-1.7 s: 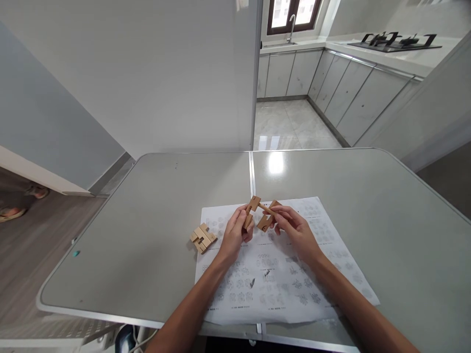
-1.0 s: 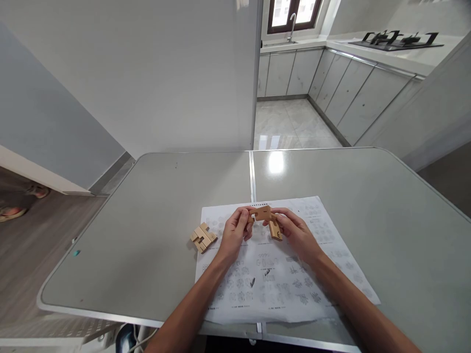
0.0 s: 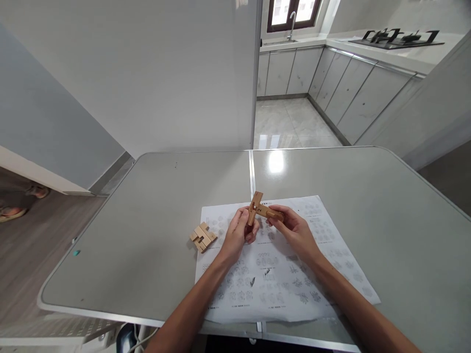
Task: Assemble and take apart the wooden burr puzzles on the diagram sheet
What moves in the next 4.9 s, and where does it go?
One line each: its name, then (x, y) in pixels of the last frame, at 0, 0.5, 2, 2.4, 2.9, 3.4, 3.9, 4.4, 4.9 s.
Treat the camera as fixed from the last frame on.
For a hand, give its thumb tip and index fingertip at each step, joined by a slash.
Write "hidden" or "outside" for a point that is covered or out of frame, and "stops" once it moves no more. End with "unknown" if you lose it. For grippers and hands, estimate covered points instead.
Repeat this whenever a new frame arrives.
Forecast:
dark wooden cross puzzle: (260, 209) (260, 211) (269, 230) (267, 230) (267, 228) (264, 221) (280, 206) (310, 196) (313, 196)
left hand: (250, 209)/(256, 213) (251, 210)/(255, 213) (281, 242)/(266, 211) (277, 237)/(268, 211) (273, 235)/(266, 210) (270, 229)/(256, 205) (266, 229)/(251, 202) (265, 230)/(257, 209) (265, 230)/(258, 212)
right hand: (273, 218)/(269, 211) (271, 220)/(268, 212) (280, 214)/(264, 215) (279, 215)/(264, 209) (281, 214)/(264, 209) (266, 231)/(264, 207) (278, 215)/(284, 198) (298, 201)/(320, 190) (301, 201)/(319, 193)

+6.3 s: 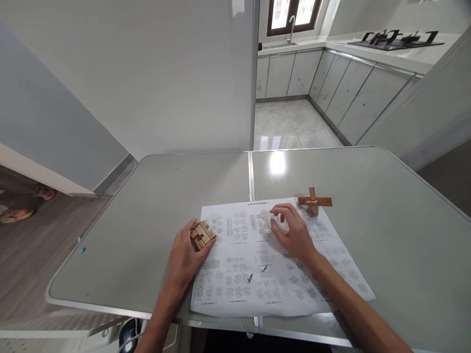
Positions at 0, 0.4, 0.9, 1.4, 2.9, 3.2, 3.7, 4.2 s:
light wooden burr puzzle: (202, 235) (237, 233) (251, 234) (247, 225) (254, 227) (253, 224) (242, 212) (246, 214)
light notched wooden puzzle piece: hidden hidden hidden hidden hidden hidden (253, 237) (259, 225)
left hand: (211, 239)/(197, 220) (243, 243)/(235, 219) (256, 250)/(248, 220) (249, 232)/(241, 210) (263, 239)/(258, 217) (263, 237)/(253, 214) (250, 217)/(240, 206) (256, 224)/(243, 204)
right hand: (274, 219)/(271, 215) (267, 225)/(265, 228) (260, 238)/(262, 227) (261, 232)/(268, 230) (264, 224)/(261, 220) (266, 222)/(264, 214) (255, 246)/(249, 235) (261, 231)/(259, 227)

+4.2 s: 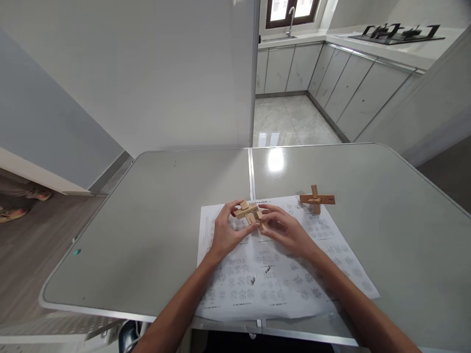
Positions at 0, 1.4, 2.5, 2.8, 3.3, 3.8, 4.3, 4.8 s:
light wooden burr puzzle: (247, 213) (253, 219) (256, 223) (253, 218) (257, 223) stops
light notched wooden puzzle piece: (261, 225) (284, 231) (287, 221) (284, 215) (273, 224) (284, 223) (281, 217) (279, 218)
left hand: (258, 224)/(245, 203) (264, 234)/(251, 209) (266, 239)/(255, 216) (264, 233)/(251, 210) (268, 239)/(256, 212) stops
right hand: (263, 230)/(261, 226) (281, 204)/(280, 231) (268, 219)/(283, 227) (285, 201)/(282, 217) (279, 223)/(263, 207) (282, 203)/(278, 222) (269, 220)/(265, 216) (272, 215)/(268, 217)

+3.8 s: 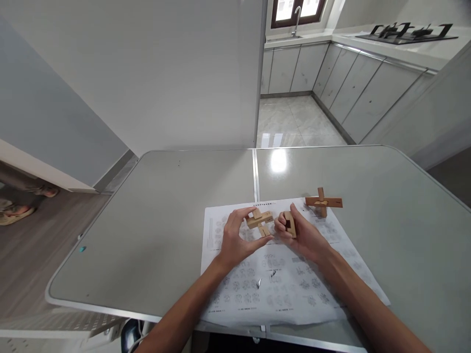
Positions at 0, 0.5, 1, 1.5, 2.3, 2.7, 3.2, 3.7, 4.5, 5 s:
light wooden burr puzzle: (259, 221) (261, 222) (260, 222) (256, 217) (250, 212) (256, 217) (256, 216) (263, 224) (264, 221) (266, 226)
light notched wooden puzzle piece: (289, 225) (286, 219) (284, 219) (288, 221) (270, 220) (274, 223) (273, 223) (273, 222) hidden hidden
left hand: (272, 237)/(256, 211) (273, 238)/(259, 212) (272, 237)/(258, 214) (268, 231)/(254, 210) (262, 224)/(248, 205) (269, 232)/(254, 209) (268, 232)/(253, 209) (274, 240)/(261, 214) (265, 228)/(264, 213) (257, 219)/(260, 217)
right hand: (288, 205)/(283, 224) (275, 221)/(270, 217) (278, 216)/(273, 219) (287, 208)/(280, 215) (277, 216)/(273, 226) (278, 221)/(270, 223) (277, 225)/(271, 220) (273, 226)/(271, 216) (271, 224)/(266, 218) (265, 232)/(266, 218)

